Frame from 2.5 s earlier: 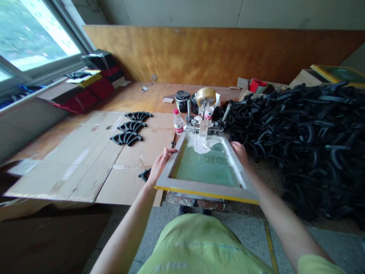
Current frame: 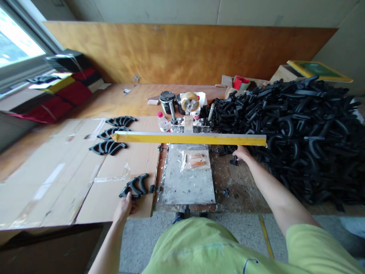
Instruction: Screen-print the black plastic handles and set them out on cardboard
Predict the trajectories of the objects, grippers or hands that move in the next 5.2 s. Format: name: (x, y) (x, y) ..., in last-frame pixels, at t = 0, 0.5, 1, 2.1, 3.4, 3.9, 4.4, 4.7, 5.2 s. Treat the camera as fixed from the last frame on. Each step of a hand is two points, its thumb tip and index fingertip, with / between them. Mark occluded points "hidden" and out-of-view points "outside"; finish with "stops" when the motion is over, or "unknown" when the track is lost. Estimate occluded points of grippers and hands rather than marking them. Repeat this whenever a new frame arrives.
screen-printing frame with green mesh: (189, 138) (189, 138) (192, 167) (190, 175) (195, 135) (195, 135) (192, 172) stops
small ink squeegee: (189, 123) (189, 123) (189, 123) (179, 163) (182, 128) (182, 128) (182, 128) (181, 141) (183, 159)
curved black plastic handle: (236, 159) (193, 160) hidden hidden hidden hidden (120, 201) stops
curved black plastic handle: hidden hidden hidden hidden (232, 155) (192, 159) hidden hidden hidden
left hand: (133, 193)/(134, 202) (144, 147)/(150, 151) (149, 161)/(160, 160) (165, 177)/(164, 170) unknown
right hand: (234, 153)/(234, 148) (199, 161)/(197, 160) (220, 146)/(215, 144) (192, 160)/(187, 161) (236, 157)/(234, 152) (196, 162)/(190, 161) (215, 145)/(209, 140) (189, 142)/(186, 139) (194, 158)/(192, 160)

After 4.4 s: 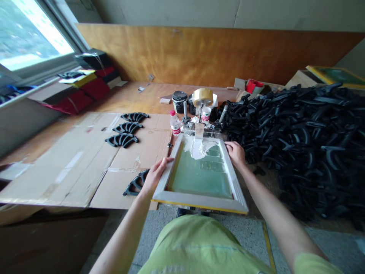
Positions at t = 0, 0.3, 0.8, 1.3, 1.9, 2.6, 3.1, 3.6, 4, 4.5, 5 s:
screen-printing frame with green mesh: (200, 170) (198, 172) (199, 172) (199, 172) (209, 130) stops
small ink squeegee: (200, 131) (197, 138) (196, 155) (198, 135) (202, 124) stops
curved black plastic handle: (151, 177) (151, 177) (151, 177) (151, 177) (151, 177) (151, 177) (151, 177) (146, 175) (144, 175) (143, 173) (118, 155)
curved black plastic handle: (143, 179) (143, 179) (143, 179) (143, 179) (143, 179) (143, 179) (143, 179) (143, 179) (138, 182) (137, 178) (111, 156)
curved black plastic handle: (137, 183) (137, 183) (137, 183) (137, 183) (137, 183) (137, 183) (137, 183) (137, 183) (130, 188) (129, 183) (103, 157)
curved black plastic handle: (131, 190) (131, 190) (131, 190) (131, 190) (131, 190) (131, 190) (131, 190) (124, 199) (120, 195) (120, 188) (94, 158)
curved black plastic handle: hidden hidden hidden hidden (201, 158) (196, 160) (144, 193) (116, 204) (112, 199) (110, 195) (85, 161)
left hand: (167, 160)/(173, 159) (175, 171)/(172, 164) (175, 171)/(173, 166) (170, 166)/(171, 161) (178, 151)/(185, 152) (199, 163)/(204, 167) (140, 189)/(151, 195) (128, 198)/(135, 207) (126, 195)/(129, 201) (144, 186)/(142, 182) (115, 167)/(114, 161)
right hand: (225, 146)/(219, 141) (198, 141)/(196, 138) (203, 157)/(201, 159) (199, 139)/(195, 128) (205, 159)/(205, 160) (205, 165)/(200, 162) (162, 183)/(158, 181) (143, 186)/(145, 186) (143, 188)/(142, 185) (142, 184)/(140, 184) (110, 168)/(107, 165)

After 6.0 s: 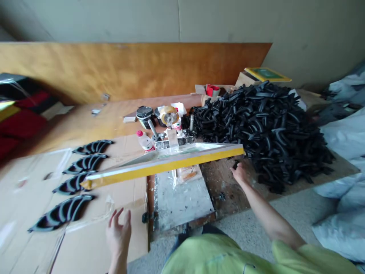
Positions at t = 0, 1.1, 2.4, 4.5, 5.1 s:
screen-printing frame with green mesh: (174, 158) (184, 181) (186, 186) (185, 181) (186, 188)
small ink squeegee: (172, 138) (172, 138) (182, 172) (176, 143) (180, 177)
curved black plastic handle: (236, 164) hidden hidden hidden (127, 225)
left hand: (129, 212)/(124, 209) (140, 186)/(148, 181) (157, 196)/(155, 188) (137, 188)/(149, 182) (157, 199)/(155, 191)
right hand: (234, 168)/(238, 164) (205, 156)/(200, 152) (182, 172)/(178, 173) (201, 156)/(201, 151) (186, 175)/(183, 178)

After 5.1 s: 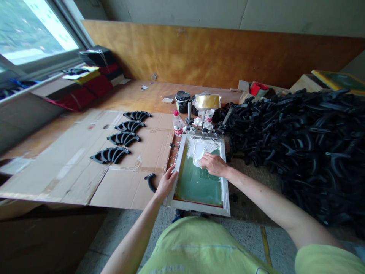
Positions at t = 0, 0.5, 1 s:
screen-printing frame with green mesh: (200, 175) (200, 175) (214, 143)
small ink squeegee: (202, 162) (202, 156) (204, 125)
left hand: (177, 172)/(175, 166) (177, 171)/(175, 165) (165, 132)/(175, 131)
right hand: (207, 163)/(203, 164) (203, 158)/(200, 156) (225, 147)/(222, 146)

